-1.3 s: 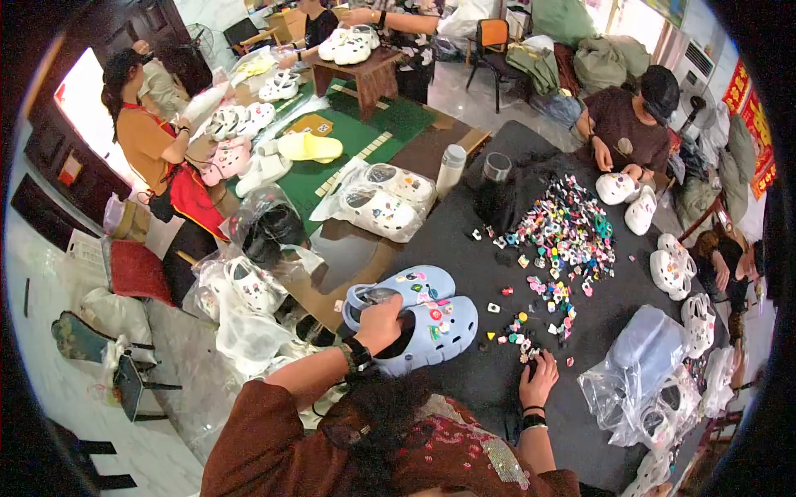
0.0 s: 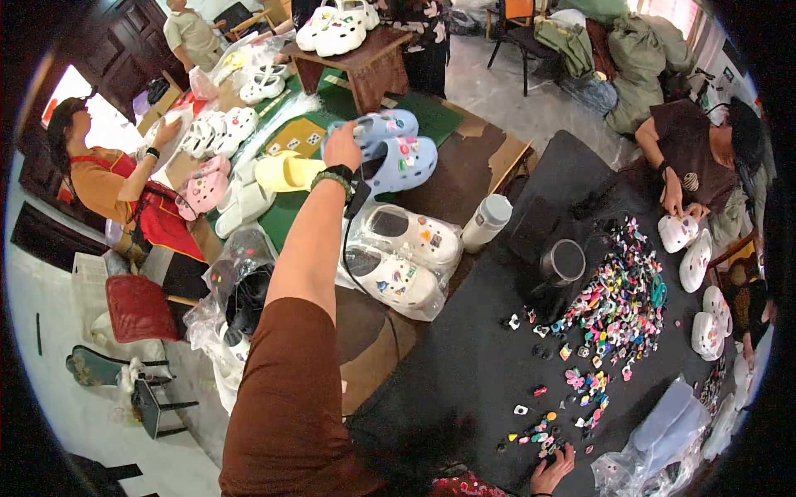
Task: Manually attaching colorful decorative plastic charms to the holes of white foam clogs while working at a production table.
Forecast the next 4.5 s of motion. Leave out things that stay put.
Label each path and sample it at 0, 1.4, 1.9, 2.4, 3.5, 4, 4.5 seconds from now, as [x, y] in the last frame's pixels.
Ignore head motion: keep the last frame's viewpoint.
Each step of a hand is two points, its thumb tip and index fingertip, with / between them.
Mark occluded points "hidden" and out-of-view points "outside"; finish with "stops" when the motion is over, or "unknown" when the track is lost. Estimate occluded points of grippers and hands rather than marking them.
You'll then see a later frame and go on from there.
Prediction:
pair of blue clogs: [383, 152] [388, 241] stops
white clog with orange and flag charms: [414, 234] [432, 401] [478, 416] [478, 416] [481, 414] [470, 411] [478, 411]
white clog with green and blue charms: [391, 278] [409, 469] [451, 457] [451, 457] [453, 442] [431, 437] [452, 437]
clear plastic bag: [398, 258] [387, 465] [449, 439] [448, 433] [450, 433] [549, 473] [650, 461]
left hand: [352, 140]/[354, 128] [357, 434]/[359, 432] [383, 406]/[369, 387] [392, 428]/[394, 423] [428, 431]/[443, 415] [393, 417]/[415, 414] [425, 430]/[431, 421]
right hand: [546, 459]/[559, 448] [545, 448]/[558, 439] [546, 445]/[558, 437] [545, 437]/[545, 434] [517, 426]/[515, 425] [613, 446]/[610, 444] unknown

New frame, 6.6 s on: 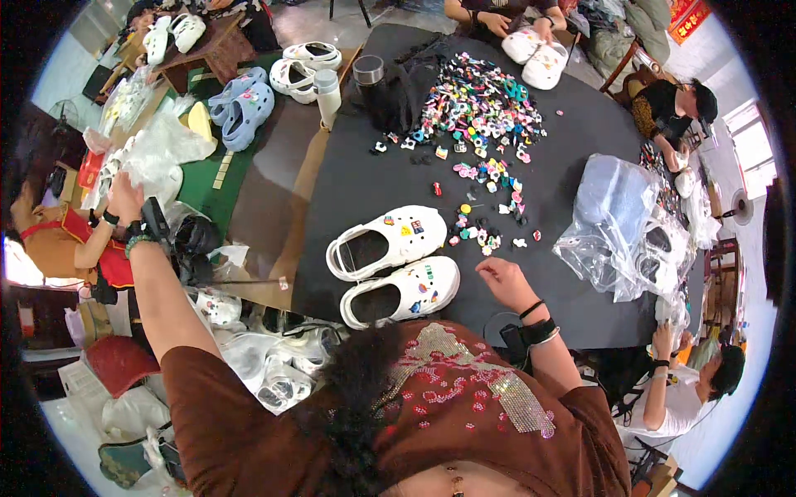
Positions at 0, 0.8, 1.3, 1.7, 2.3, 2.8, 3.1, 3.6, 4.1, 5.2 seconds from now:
white clog with orange and flag charms: [388, 241] [407, 236] [407, 237] [405, 236] [401, 236] [397, 235] [395, 236] stops
clear plastic bag: [159, 152] [185, 113] stops
left hand: [151, 176]/[147, 163] [373, 229]/[381, 226] [391, 224]/[400, 229] [405, 230]/[413, 226] [405, 224]/[414, 229] [410, 243]/[411, 220] [406, 235]/[408, 236] [410, 240]/[412, 232] stops
right hand: [487, 274]/[485, 270] [491, 241]/[494, 236] [489, 251]/[490, 244] [470, 246]/[474, 237] [441, 240]/[442, 233] [420, 244]/[424, 236] [423, 243]/[421, 233] [415, 237]/[413, 210] [420, 246]/[419, 210] [416, 245]/[417, 209]

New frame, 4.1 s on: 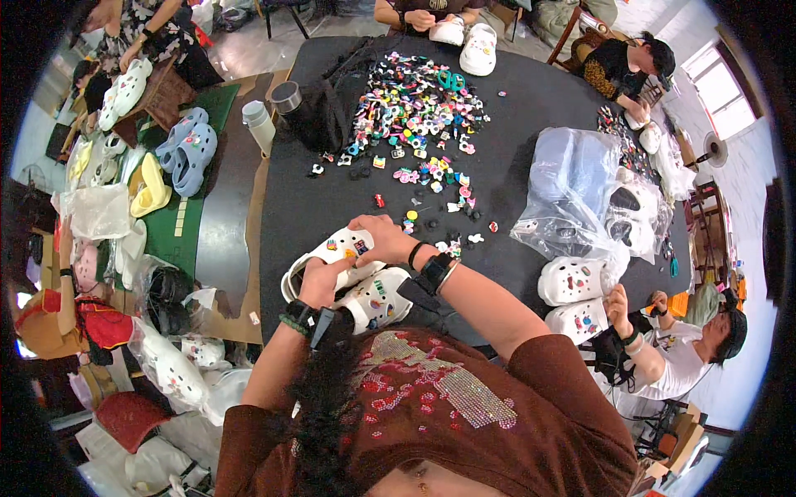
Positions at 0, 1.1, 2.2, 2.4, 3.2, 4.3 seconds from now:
left hand: [353, 262]/[352, 251] [355, 266]/[351, 247] [331, 325]/[332, 312] [349, 335]/[344, 328] [342, 302]/[362, 305] [371, 298]/[377, 289]
right hand: [363, 265]/[353, 227] [358, 264]/[350, 228] [466, 269]/[468, 263] [467, 259]/[470, 254] [430, 232]/[432, 217] [389, 300]/[386, 291]

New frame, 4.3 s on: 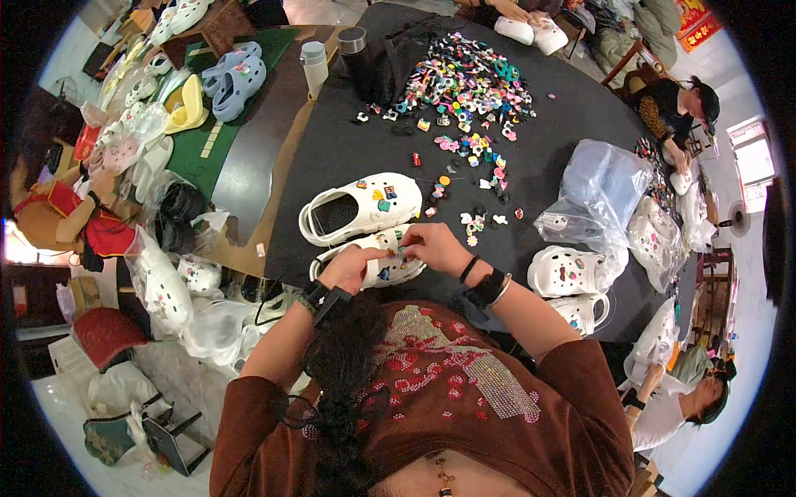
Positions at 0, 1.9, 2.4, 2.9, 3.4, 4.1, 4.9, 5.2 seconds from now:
white clog with orange and flag charms: [362, 207] [362, 207] [362, 207] [362, 204] [354, 209] [204, 128] [229, 99] [229, 99]
white clog with green and blue charms: [379, 260] [379, 259] [376, 260] [372, 261] [371, 260] [236, 133] [185, 133] [185, 133]
left hand: [386, 251]/[394, 245] [390, 251]/[385, 257] [390, 254]/[390, 256] [342, 262]/[338, 250] [334, 247]/[335, 237] [210, 150]/[202, 150] [252, 163]/[246, 152] [312, 201]/[304, 172]
right hand: [404, 256]/[403, 248] [398, 251]/[405, 227] [401, 248]/[405, 224] [377, 244]/[369, 214] [418, 216]/[413, 201] [456, 247]/[460, 230] [443, 247]/[449, 230] [444, 240]/[449, 226]

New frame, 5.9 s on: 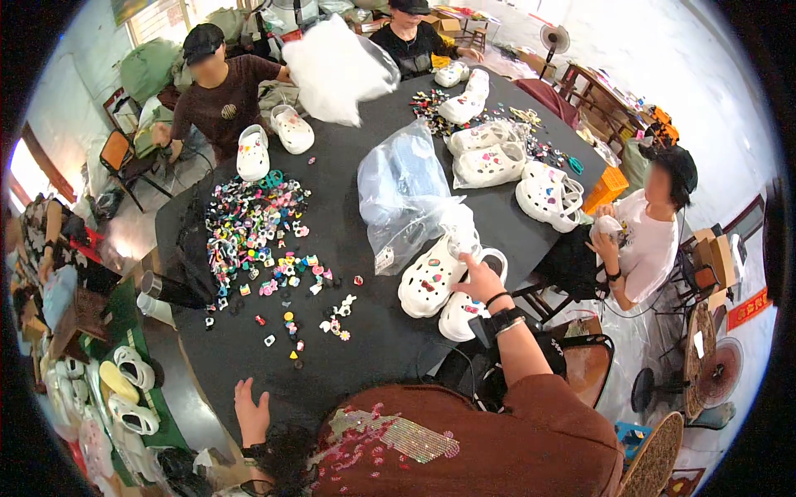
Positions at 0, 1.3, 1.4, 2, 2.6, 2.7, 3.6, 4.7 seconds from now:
white clog with red and blue charms: [471, 298] [235, 374] [237, 378] [240, 373] [252, 367] [252, 367] [269, 353] [254, 353]
white clog with dark red charms: [434, 276] [292, 398] [292, 399] [305, 388] [289, 402] stops
left hand: [264, 396]/[249, 380] [260, 416]/[246, 410] [261, 416]/[249, 410] [270, 399]/[261, 396] [239, 395]/[225, 387] [246, 382]/[233, 374] [276, 365]/[272, 353] [261, 362]/[251, 352]
right hand: [456, 287]/[463, 258] [276, 376]/[275, 377] [274, 378]/[274, 379] [280, 381]/[261, 381] [347, 346]/[335, 340] [350, 345]/[339, 339] [359, 337]/[356, 334] [353, 278]/[353, 267]

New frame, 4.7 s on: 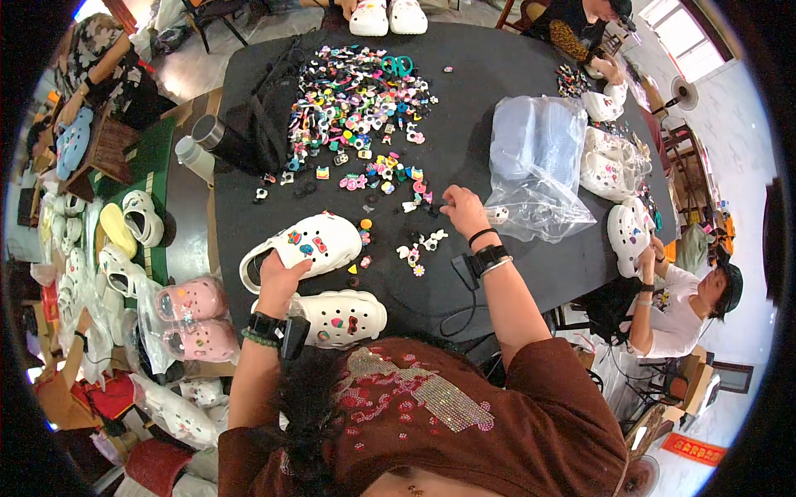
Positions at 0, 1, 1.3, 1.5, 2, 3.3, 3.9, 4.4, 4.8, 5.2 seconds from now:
left hand: [309, 263]/[299, 245] [312, 252]/[305, 235] [312, 252]/[302, 234] [314, 252]/[305, 233] [312, 251]/[305, 234] [315, 247]/[309, 232] [311, 241]/[310, 230] [312, 242]/[309, 233] [312, 243]/[308, 232] [312, 251]/[308, 237]
right hand: [443, 210]/[448, 199] [446, 212]/[448, 207] [443, 191]/[441, 185] [425, 188]/[426, 178] [430, 192]/[432, 186] [411, 212]/[409, 202] [324, 263]/[326, 254] [321, 258]/[326, 254] [320, 253]/[325, 249] [326, 256]/[318, 233]

